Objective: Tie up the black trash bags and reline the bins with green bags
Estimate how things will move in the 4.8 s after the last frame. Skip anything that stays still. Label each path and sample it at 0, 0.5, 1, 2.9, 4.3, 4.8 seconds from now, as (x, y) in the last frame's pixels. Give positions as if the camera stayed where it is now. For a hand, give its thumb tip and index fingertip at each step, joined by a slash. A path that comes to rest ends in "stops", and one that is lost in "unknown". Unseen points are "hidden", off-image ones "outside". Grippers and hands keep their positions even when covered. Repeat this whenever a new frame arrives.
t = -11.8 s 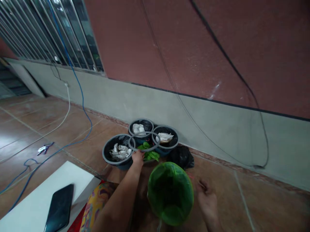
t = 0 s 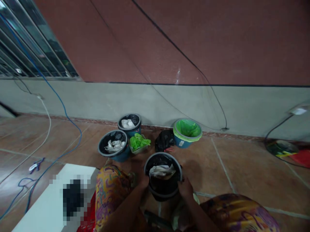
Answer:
grey bin rim ring: (164, 175) (164, 175) (164, 175) (123, 137) stops

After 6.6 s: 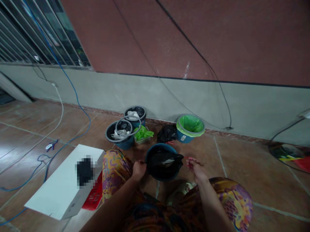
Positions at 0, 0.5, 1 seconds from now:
left hand: (144, 165)/(146, 164) (149, 156)/(149, 152) (155, 157)/(155, 155)
right hand: (188, 159)/(189, 158) (185, 157)/(186, 156) (174, 163)/(175, 159)

